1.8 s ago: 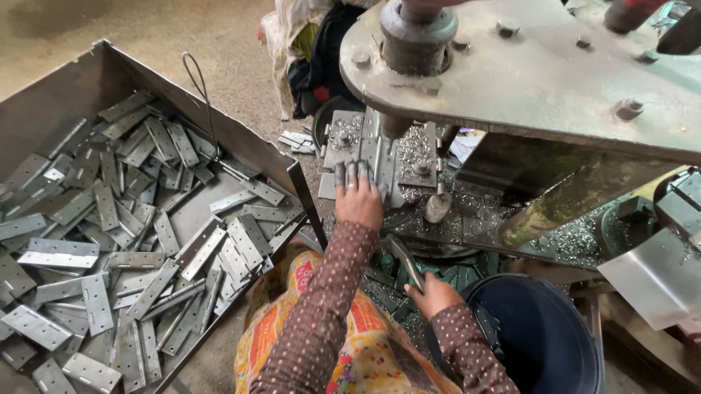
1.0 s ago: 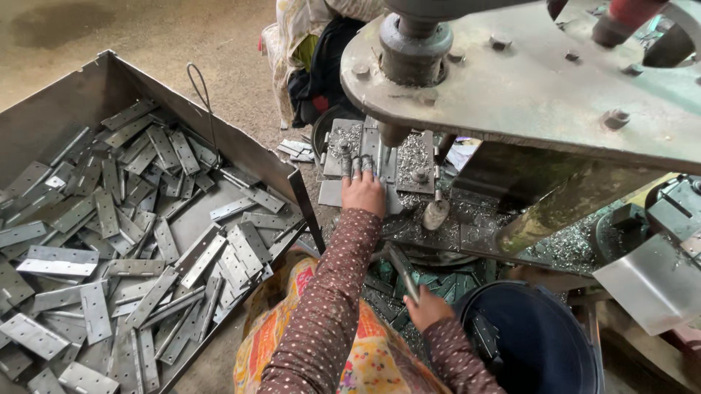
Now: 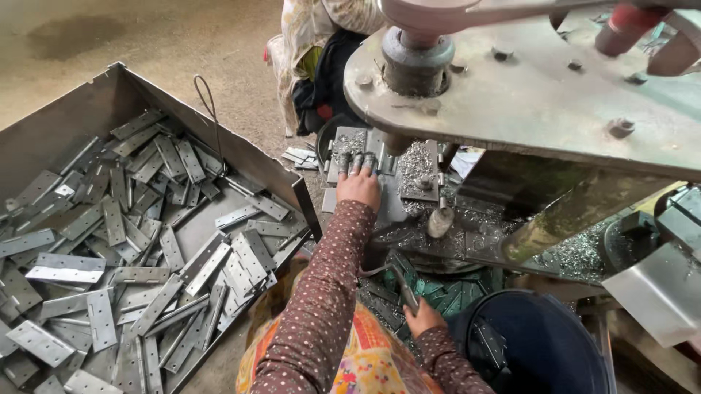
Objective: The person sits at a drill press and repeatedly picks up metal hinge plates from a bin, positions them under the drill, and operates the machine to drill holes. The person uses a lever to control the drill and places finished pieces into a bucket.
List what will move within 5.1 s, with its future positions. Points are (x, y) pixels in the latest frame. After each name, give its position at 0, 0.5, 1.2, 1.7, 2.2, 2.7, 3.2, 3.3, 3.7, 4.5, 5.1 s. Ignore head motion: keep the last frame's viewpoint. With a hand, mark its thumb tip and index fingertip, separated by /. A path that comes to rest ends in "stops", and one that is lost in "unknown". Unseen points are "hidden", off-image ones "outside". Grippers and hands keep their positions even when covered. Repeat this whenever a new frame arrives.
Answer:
metal drill press lever: (403, 285) (403, 287) (410, 273) (410, 269) (407, 284) (405, 283) (406, 279) (409, 276) (403, 282) (409, 283) (409, 281)
steel hinge plate: (380, 155) (379, 152) (402, 225) (365, 190) (377, 183) (380, 188) (379, 182) (379, 180) (377, 170) (380, 163) (368, 148)
steel hinge plate: (215, 313) (215, 313) (215, 313) (215, 313) (215, 313) (215, 313) (215, 313) (215, 313) (215, 313) (215, 313) (196, 325)
left hand: (373, 185)/(372, 183) (372, 181)/(370, 183) (382, 237)/(378, 233) (373, 210)/(359, 197) (380, 214)/(373, 205) (376, 209)/(371, 206) (374, 208)/(370, 202) (374, 203)/(369, 197) (377, 204)/(370, 203) (378, 198)/(373, 192) (363, 213)/(361, 201)
right hand: (404, 307)/(418, 303) (404, 304)/(419, 296) (414, 291)/(435, 272) (409, 297)/(428, 286) (406, 306)/(420, 304) (406, 301)/(420, 298) (407, 298)/(421, 289) (411, 300)/(425, 295) (402, 305)/(415, 297) (410, 305)/(424, 298) (406, 300)/(419, 292)

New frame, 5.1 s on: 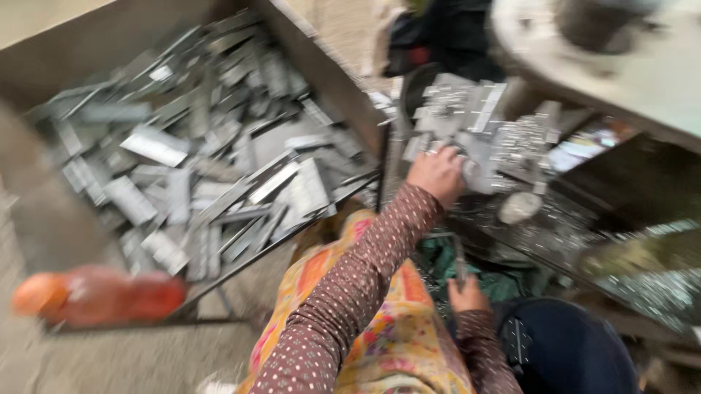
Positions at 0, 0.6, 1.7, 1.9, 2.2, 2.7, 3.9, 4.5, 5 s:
metal drill press lever: (459, 263) (477, 249) (472, 256) (467, 253) (462, 257) (449, 269) (449, 266) (456, 262) (446, 268)
steel hinge plate: (257, 235) (236, 239) (435, 155) (472, 168) (478, 162) (478, 160) (486, 144) (496, 126) (496, 123)
left hand: (450, 179)/(451, 166) (270, 234)/(266, 220) (431, 187)/(432, 168) (464, 203)/(449, 176) (467, 183)/(453, 179) (459, 193)/(452, 183) (459, 179)/(453, 173) (468, 167)/(464, 166) (468, 154)/(463, 156)
right hand: (451, 279)/(465, 277) (466, 271)/(482, 279) (462, 275)/(483, 281) (460, 278)/(482, 284) (457, 283)/(476, 288) (447, 285)/(463, 284) (444, 282)/(458, 280) (447, 283)/(463, 282) (443, 285)/(458, 286)

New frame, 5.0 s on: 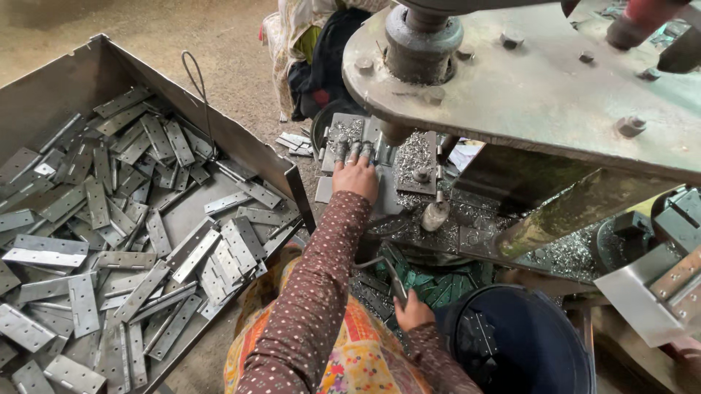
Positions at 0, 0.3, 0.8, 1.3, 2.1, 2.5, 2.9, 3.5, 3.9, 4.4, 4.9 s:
metal drill press lever: (395, 280) (402, 278) (406, 266) (408, 266) (403, 278) (397, 280) (405, 266) (406, 270) (406, 271) (412, 259) (407, 257)
steel hinge plate: (378, 144) (379, 148) (399, 219) (370, 178) (379, 177) (376, 165) (379, 157) (378, 148) (376, 135) stops
steel hinge plate: (243, 242) (243, 242) (243, 242) (243, 242) (243, 242) (243, 242) (243, 242) (243, 242) (243, 242) (241, 233) (279, 199)
left hand: (374, 174)/(372, 176) (375, 176)/(371, 174) (388, 232)/(383, 229) (374, 202)/(362, 189) (374, 208)/(370, 200) (375, 194)/(371, 189) (377, 188)/(373, 186) (374, 183)/(371, 177) (381, 181)/(380, 175) (267, 239)/(247, 238) (266, 218)/(251, 205)
right hand: (397, 298)/(412, 293) (402, 298)/(418, 291) (406, 285)/(425, 275) (406, 289)/(424, 279) (405, 296)/(417, 291) (401, 297)/(414, 292) (410, 295)/(426, 290) (409, 295)/(425, 291) (406, 292)/(420, 288) (411, 281)/(429, 281) (406, 280)/(429, 279)

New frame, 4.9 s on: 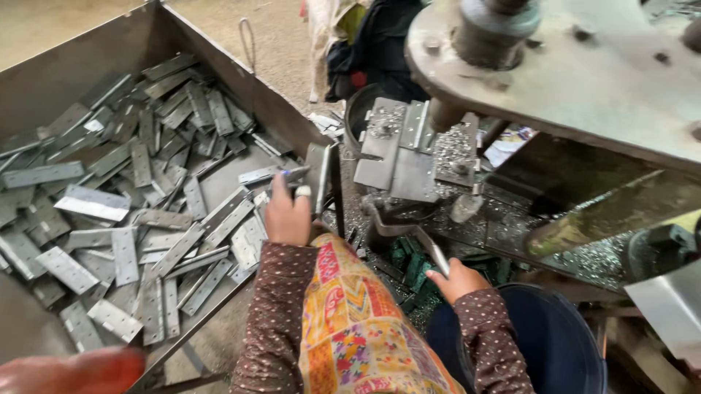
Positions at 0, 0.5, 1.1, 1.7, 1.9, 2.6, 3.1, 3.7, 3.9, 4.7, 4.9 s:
metal drill press lever: (432, 251) (430, 255) (424, 265) (421, 269) (425, 264) (425, 267) (426, 259) (427, 261) (436, 256) (442, 254) (443, 257)
steel hinge plate: (318, 177) (416, 174) (417, 174) (417, 170) (415, 160) (422, 141) (424, 134) (425, 135) (427, 143) (440, 206) (463, 222)
left hand: (300, 195)/(286, 180) (415, 201)/(406, 191) (411, 202)/(403, 190) (409, 196)/(402, 191) (409, 187)/(402, 185) (415, 172)/(410, 169) (411, 168)/(407, 166) (417, 174)/(410, 167) (418, 222)/(414, 204) (416, 229)/(415, 220) (433, 234)/(435, 226)
right hand: (429, 273)/(451, 275) (427, 278)/(450, 282) (424, 287)/(438, 289) (422, 289)/(435, 286) (425, 293)/(441, 297) (424, 288)/(439, 289) (426, 290)/(442, 293) (429, 286)/(444, 283) (437, 270)/(456, 261) (435, 275)/(457, 268) (437, 275)/(458, 268)

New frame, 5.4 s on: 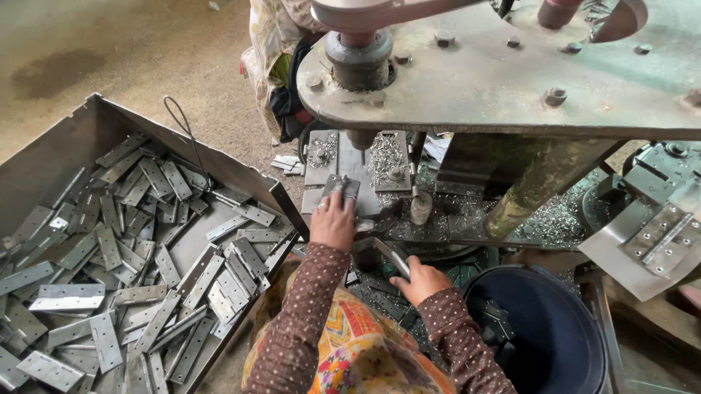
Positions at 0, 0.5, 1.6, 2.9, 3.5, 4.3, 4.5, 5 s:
metal drill press lever: (393, 258) (394, 258) (396, 257) (389, 279) (390, 279) (394, 277) stops
steel hinge plate: (341, 194) (353, 202) (360, 204) (348, 184) (346, 174) (351, 159) (348, 158) (342, 145)
left hand: (350, 228)/(345, 193) (346, 220)/(350, 209) (368, 233)/(364, 219) (349, 210)/(345, 207) (348, 198)/(344, 194) (351, 197)/(347, 195) (346, 193)/(344, 191) (347, 196)/(346, 189)
right hand: (393, 279)/(413, 269) (394, 279)/(414, 269) (394, 279)/(415, 269) (393, 292)/(406, 288) (394, 294)/(406, 287) (394, 296)/(408, 286) stops

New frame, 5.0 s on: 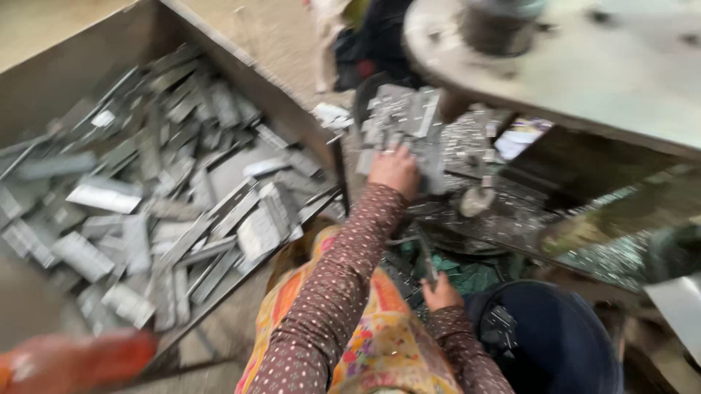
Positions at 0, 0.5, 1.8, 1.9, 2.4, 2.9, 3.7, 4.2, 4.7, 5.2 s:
metal drill press lever: (427, 260) (440, 248) (438, 249) (438, 250) (436, 249) (431, 261) (429, 266) (428, 262) (418, 266) (435, 256)
steel hinge plate: (261, 229) (258, 228) (402, 169) (400, 173) (418, 169) (427, 157) (421, 151) (429, 132) (423, 123) (430, 170)
left hand: (412, 171)/(411, 163) (279, 225)/(267, 218) (394, 207)/(398, 186) (393, 210)/(395, 180) (413, 199)/(407, 188) (413, 192)/(408, 178) (414, 176)/(410, 169) (414, 171)/(412, 165) (412, 153)/(409, 151) (409, 209)/(410, 198)
right hand: (426, 281)/(441, 277) (434, 270)/(455, 273) (433, 269)/(456, 273) (433, 269)/(457, 273) (431, 271)/(455, 275) (423, 280)/(438, 275) (428, 285)/(442, 285) (423, 281)/(437, 280) (420, 282)/(433, 279) (432, 280)/(453, 282)

